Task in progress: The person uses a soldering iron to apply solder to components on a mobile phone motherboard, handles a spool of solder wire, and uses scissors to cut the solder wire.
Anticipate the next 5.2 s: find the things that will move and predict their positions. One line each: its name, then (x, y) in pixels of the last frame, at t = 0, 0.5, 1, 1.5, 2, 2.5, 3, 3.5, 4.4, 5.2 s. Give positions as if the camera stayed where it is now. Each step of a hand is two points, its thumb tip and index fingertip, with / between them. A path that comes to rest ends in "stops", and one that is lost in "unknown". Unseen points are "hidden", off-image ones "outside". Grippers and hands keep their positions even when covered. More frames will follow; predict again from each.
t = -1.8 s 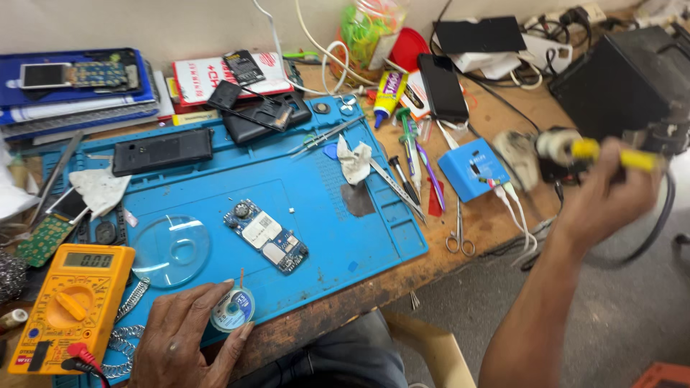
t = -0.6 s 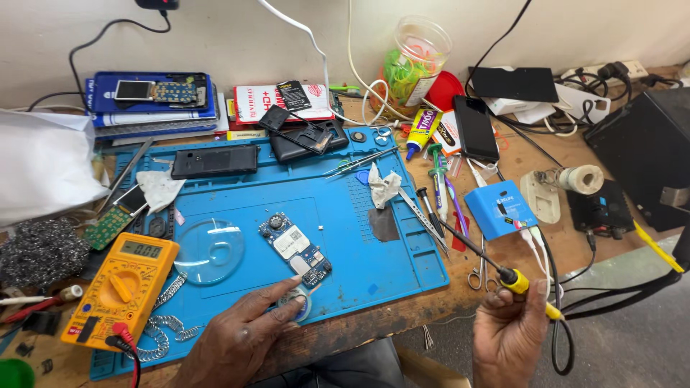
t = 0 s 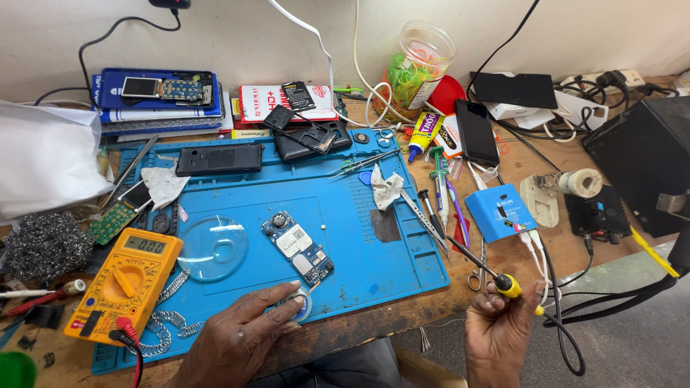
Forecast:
yellow-handled soldering iron: (509, 287) (499, 289) (466, 302) (412, 304) (402, 301) (396, 292) (394, 282) stops
small round blue-and-white spool: (295, 305) (299, 305) (308, 297) (309, 301) (307, 301) stops
left hand: (287, 328)/(300, 303) (287, 326)/(295, 302) (302, 316)/(307, 292) (305, 322)/(307, 297) (304, 322)/(304, 298) (304, 322)/(302, 296) (302, 322)/(300, 297) (302, 320)/(300, 295) (302, 317)/(300, 294) (301, 314)/(299, 294)
right hand: (548, 287)/(513, 285) (523, 290)/(511, 292) (486, 307)/(485, 307) (423, 307)/(432, 294) (415, 309)/(419, 290) (406, 294)/(411, 286) (406, 278)/(411, 272) stops

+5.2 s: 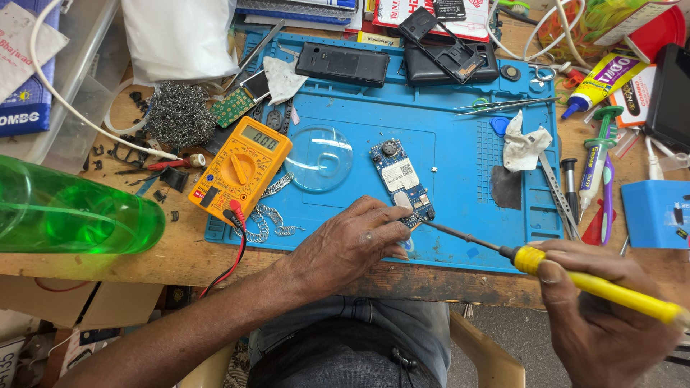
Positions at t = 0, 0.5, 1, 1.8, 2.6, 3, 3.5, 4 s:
right hand: (551, 262)/(558, 260) (564, 271)/(570, 269) (547, 266)/(558, 267) (541, 256)/(552, 257) (544, 260)/(554, 258) (544, 265)/(553, 261) (565, 273)/(572, 272) (548, 269)/(558, 270)

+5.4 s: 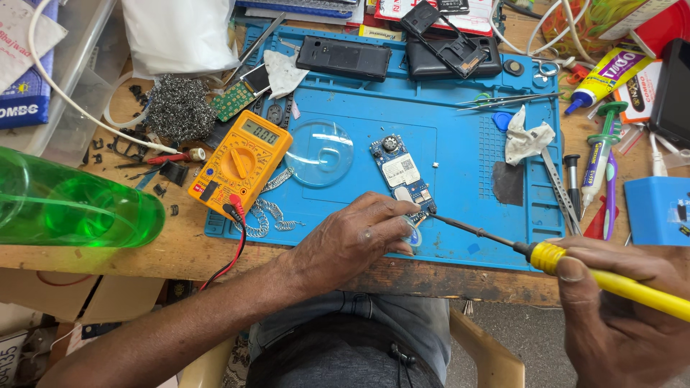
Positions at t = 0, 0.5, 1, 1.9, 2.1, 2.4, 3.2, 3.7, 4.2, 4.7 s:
yellow-handled soldering iron: (548, 258) (536, 256) (531, 252) (529, 251) (538, 254) (547, 260) (530, 250) (531, 249) (570, 262) (545, 263)
left hand: (407, 253)/(406, 233) (410, 254)/(408, 233) (408, 254)/(405, 235) (403, 249)/(405, 229) (405, 251)/(405, 231) (405, 251)/(405, 234) (401, 247)/(403, 230) (400, 243)/(411, 218) (404, 247)/(409, 218) (399, 248)/(403, 235)
right hand: (572, 258)/(579, 261) (557, 261)/(565, 257) (550, 252)/(559, 251) (549, 253)/(558, 245) (560, 251)/(567, 252) (572, 260)/(577, 262) (548, 252)/(554, 246) (549, 246)/(562, 237) (598, 269)/(607, 275) (569, 265)/(573, 268)

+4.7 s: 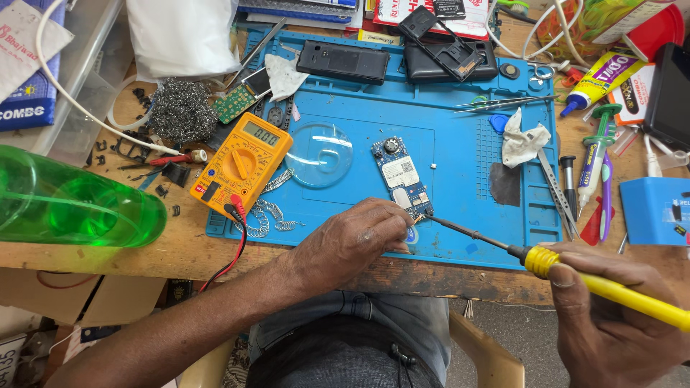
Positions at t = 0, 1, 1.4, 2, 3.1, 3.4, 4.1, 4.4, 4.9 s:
yellow-handled soldering iron: (541, 261) (525, 250) (524, 244) (528, 233) (542, 255) (533, 253) (519, 249) (520, 245) (522, 242)
right hand: (564, 262)/(569, 265) (543, 251)/(556, 246) (542, 245)/(550, 232) (541, 229)/(554, 220) (565, 255)/(572, 256) (552, 252)/(558, 255) (534, 249)/(543, 246) (537, 244)/(548, 234) (538, 239)/(550, 229)

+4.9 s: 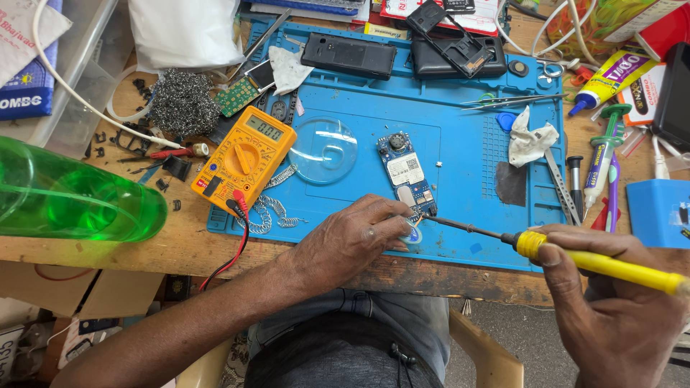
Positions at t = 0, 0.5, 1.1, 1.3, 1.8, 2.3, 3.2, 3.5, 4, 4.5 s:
yellow-handled soldering iron: (532, 245) (531, 245) (556, 261) (584, 268) (664, 276) outside (491, 277) (418, 255) (412, 250) (410, 249)
small round blue-and-white spool: (412, 234) (412, 234) (410, 230) (384, 186) (379, 194) (372, 205) (346, 194) stops
blue phone motherboard: (406, 175) (406, 175) (406, 175) (406, 175) (408, 207) (399, 187) stops
left hand: (395, 248)/(405, 230) (393, 246)/(402, 231) (397, 242)/(404, 229) (368, 201)/(376, 188) (399, 216)/(420, 193) (402, 228)/(416, 181) (258, 243)/(252, 232) (261, 242)/(257, 229) stops
right hand: (548, 242)/(560, 232) (549, 245)/(558, 239) (581, 261)/(590, 260) (613, 278)/(618, 277) (681, 304)/(680, 295) outside (485, 265)/(488, 263) (431, 252)/(436, 243) (427, 246)/(434, 245) (424, 243)/(430, 242)

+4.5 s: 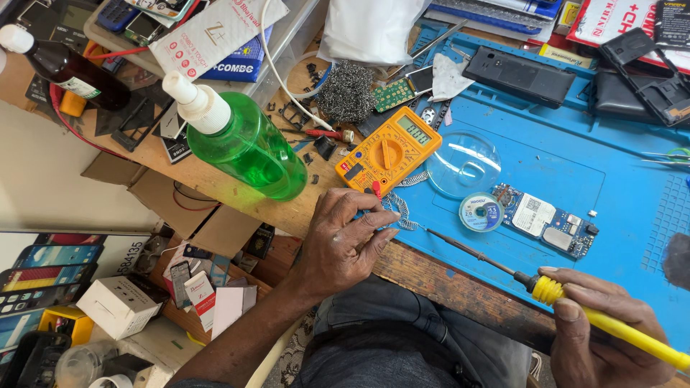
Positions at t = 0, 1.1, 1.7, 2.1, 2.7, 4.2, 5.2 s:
yellow-handled soldering iron: (547, 290) (553, 294) (538, 284) (544, 281) outside outside outside
blue phone motherboard: (544, 221) (544, 221) (544, 221) (544, 221) (572, 229) (573, 239) (574, 241)
left hand: (393, 235)/(395, 218) (393, 235)/(394, 215) (391, 235)/(393, 214) (389, 233)/(391, 215) (536, 267)/(585, 219) (554, 233)/(598, 223) (554, 232)/(603, 225)
right hand: (569, 290)/(576, 292) (575, 302)/(584, 304) (558, 285)/(565, 287) (570, 285)/(574, 283) outside outside outside

